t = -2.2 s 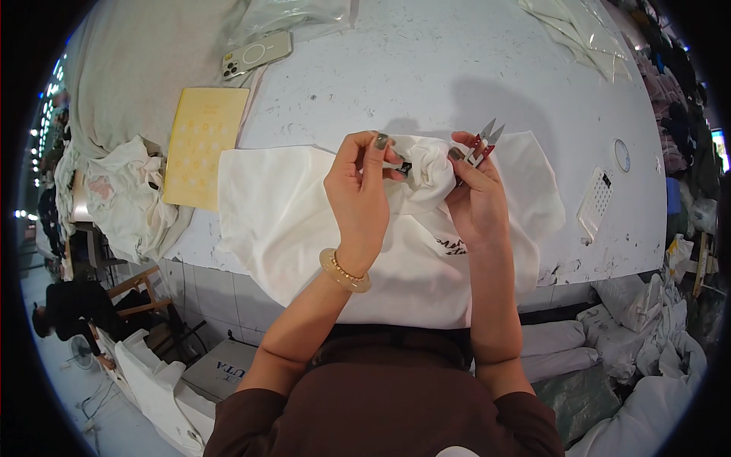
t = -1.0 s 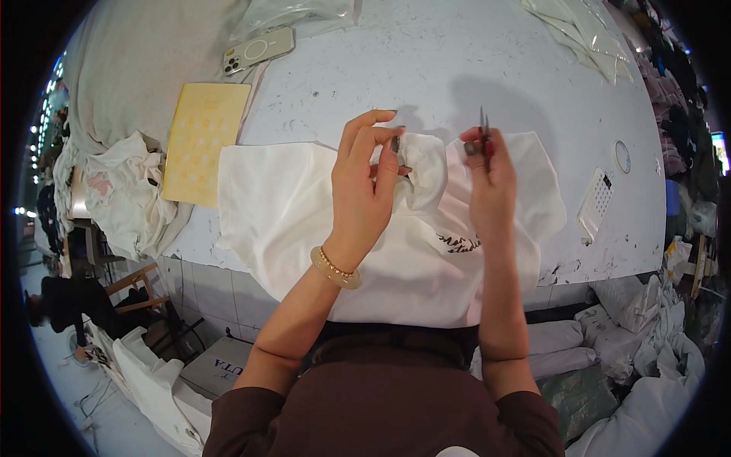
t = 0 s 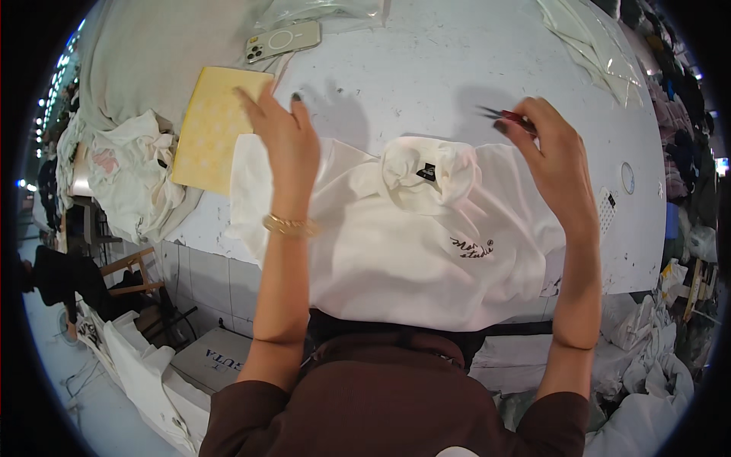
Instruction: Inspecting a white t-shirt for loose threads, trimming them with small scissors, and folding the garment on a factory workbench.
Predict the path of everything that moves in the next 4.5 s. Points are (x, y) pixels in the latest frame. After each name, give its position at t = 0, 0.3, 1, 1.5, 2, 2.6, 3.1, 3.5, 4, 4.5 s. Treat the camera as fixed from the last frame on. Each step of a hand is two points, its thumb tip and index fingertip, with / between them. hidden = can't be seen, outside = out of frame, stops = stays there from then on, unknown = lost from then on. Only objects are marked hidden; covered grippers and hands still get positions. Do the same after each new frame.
white printed t-shirt: (400, 238) (399, 233) (387, 240) (403, 232) (405, 214) (403, 202) (393, 201) (392, 199) (456, 199) (447, 196)
red-handled thread snips: (511, 118) (483, 143) (543, 176) (538, 168) (567, 135) (607, 183) (612, 189) (613, 187) (621, 189) (453, 211)
left hand: (293, 103)/(283, 85) (384, 158)/(386, 160) (339, 155)/(355, 155) (361, 177)/(365, 161) (264, 142)/(248, 118) (247, 175)/(238, 169) (238, 201)/(238, 144) (231, 199)/(228, 138) (473, 337)/(514, 308) (354, 245)/(352, 218)
right hand: (504, 120)/(518, 127) (469, 154)/(470, 167) (524, 182)/(514, 185) (503, 189)/(511, 175) (553, 138)/(551, 127) (601, 189)/(605, 185) (605, 193)/(610, 187) (605, 192)/(612, 185) (609, 196)/(608, 184) (437, 217)/(443, 219)

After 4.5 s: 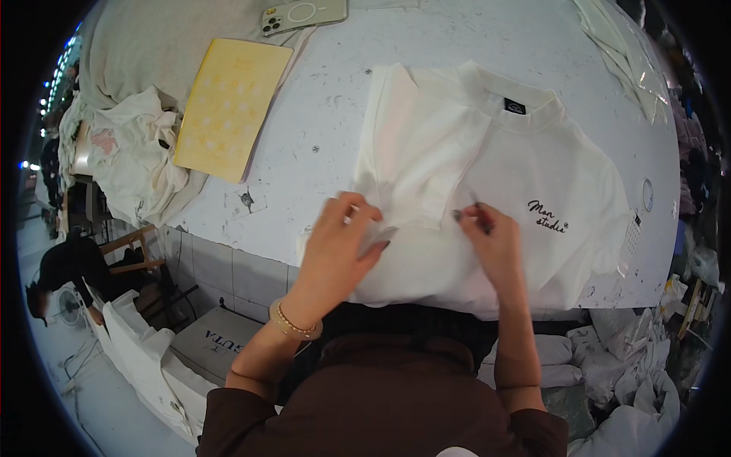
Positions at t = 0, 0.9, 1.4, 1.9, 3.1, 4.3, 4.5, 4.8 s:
white printed t-shirt: (480, 200) (483, 222) (466, 219) (467, 217) (469, 215) (476, 203) stops
red-handled thread snips: (481, 214) (438, 138) (479, 185) (502, 164) (478, 179) (606, 241) (610, 239) (608, 247)
left hand: (376, 244)/(376, 216) (420, 207)/(421, 198) (410, 194)/(415, 187) (413, 193)/(419, 186) (428, 204)/(431, 199) (489, 313)/(514, 293) (480, 319)/(505, 301) (480, 318)/(506, 301)
right hand: (464, 218)/(469, 221) (424, 150)/(425, 154) (469, 201)/(493, 178) (488, 176)/(508, 163) (479, 192)/(492, 168) (599, 235)/(593, 240) (599, 234)/(596, 234) (599, 243)/(601, 230)

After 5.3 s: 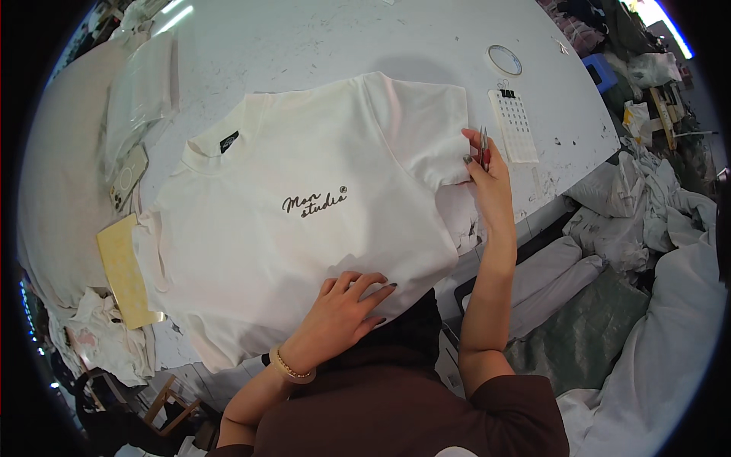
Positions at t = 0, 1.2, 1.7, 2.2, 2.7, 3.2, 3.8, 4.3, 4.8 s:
white printed t-shirt: (299, 223) (259, 244) (253, 246) (307, 214) (270, 235) (252, 237) (271, 204) (252, 193) (247, 185)
red-handled thread snips: (484, 153) (442, 172) (364, 205) (504, 96) (462, 137) (459, 31) (466, 53) (447, 51) (446, 139)
left hand: (379, 319)/(392, 290) (306, 207)/(311, 203) (307, 198)/(314, 196) (142, 242)/(154, 229) (184, 312)/(192, 310) (116, 254)/(119, 249) (150, 255)/(153, 254) (132, 239)/(133, 237) (179, 293)/(169, 273)
right hand: (470, 164)/(465, 133) (432, 175)/(427, 158) (338, 236)/(343, 191) (482, 96)/(485, 98) (451, 143)/(455, 154) (438, 43)/(445, 44) (452, 65)/(448, 60) (430, 64)/(431, 71) (442, 151)/(449, 146)

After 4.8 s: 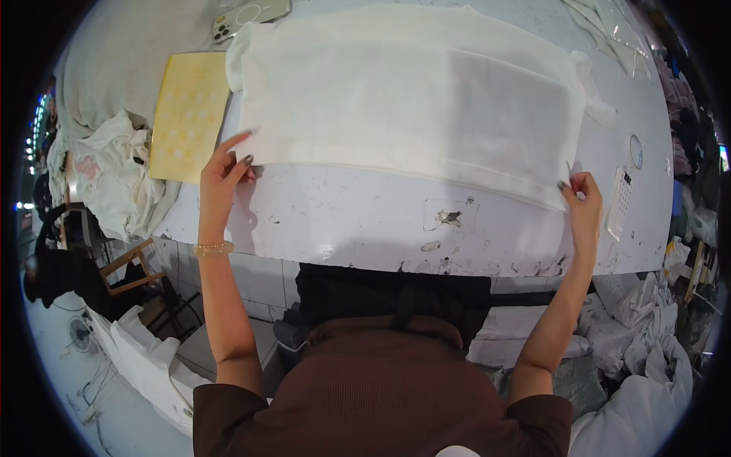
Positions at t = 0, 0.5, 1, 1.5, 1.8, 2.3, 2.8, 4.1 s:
white printed t-shirt: (411, 101) (405, 129) (390, 128) (401, 103) (412, 107) (405, 103) (399, 103) (420, 96)
red-handled thread snips: (574, 179) (584, 221) (584, 209) (601, 197) (594, 198) (599, 199) (600, 199) (617, 154)
left hand: (245, 163)/(245, 136) (219, 207)/(232, 191) (247, 195)/(254, 184) (245, 176)/(251, 173) (233, 177)/(239, 174) (242, 174)/(247, 171) (241, 176)/(245, 169) (215, 87)/(219, 85)
right hand: (567, 186)/(573, 186) (584, 223)/(581, 212) (580, 219)/(572, 211) (586, 191)/(585, 191) (577, 192)/(578, 192) (581, 192)/(581, 191) (581, 193)/(581, 190) (619, 157)/(629, 156)

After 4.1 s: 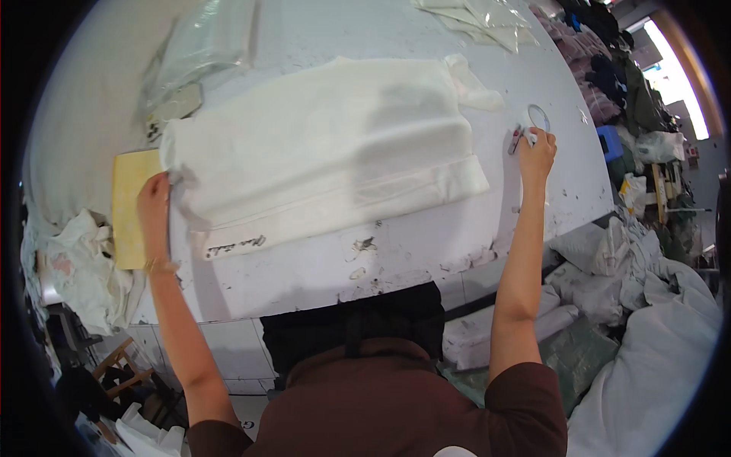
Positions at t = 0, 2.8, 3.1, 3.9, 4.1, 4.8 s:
white printed t-shirt: (331, 149) (446, 113) (341, 162) (332, 180) (336, 179) (326, 166)
right hand: (528, 134)/(538, 129) (473, 444)/(510, 418) (246, 343)/(223, 312) (495, 257)/(502, 261) (492, 261)/(501, 265) (469, 117)/(479, 123)

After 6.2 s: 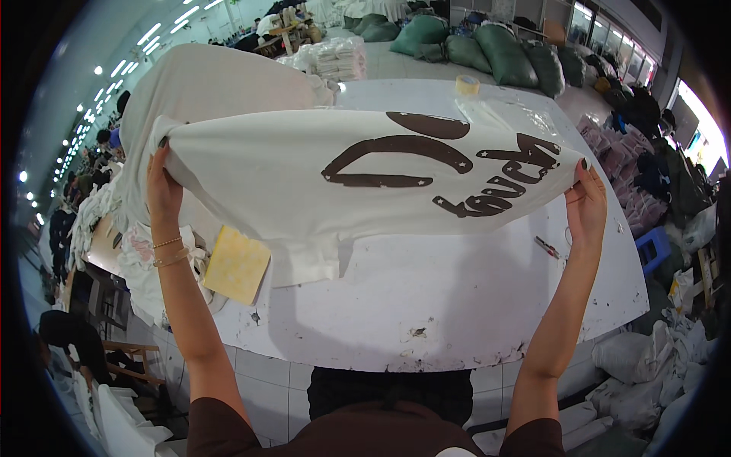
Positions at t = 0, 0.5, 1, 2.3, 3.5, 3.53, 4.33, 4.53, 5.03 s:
white printed t-shirt: (365, 177) (396, 146) (367, 304) (388, 300) (231, 270) (227, 275) (292, 449) (194, 392) (76, 188)
left hand: (163, 143)/(173, 128) (195, 147)/(205, 144) (227, 264)/(219, 265) (355, 301)/(340, 291) (198, 306)/(221, 284) (192, 306)/(208, 284) (286, 448)/(285, 447) (191, 391)/(185, 387) (131, 195)/(117, 189)
right hand: (582, 164)/(575, 154) (604, 191)/(594, 179) (494, 257)/(489, 258) (482, 304)/(494, 293) (252, 274)/(244, 259) (245, 277)/(237, 264) (292, 310)/(287, 308) (296, 309)/(290, 306) (292, 317)/(287, 314)

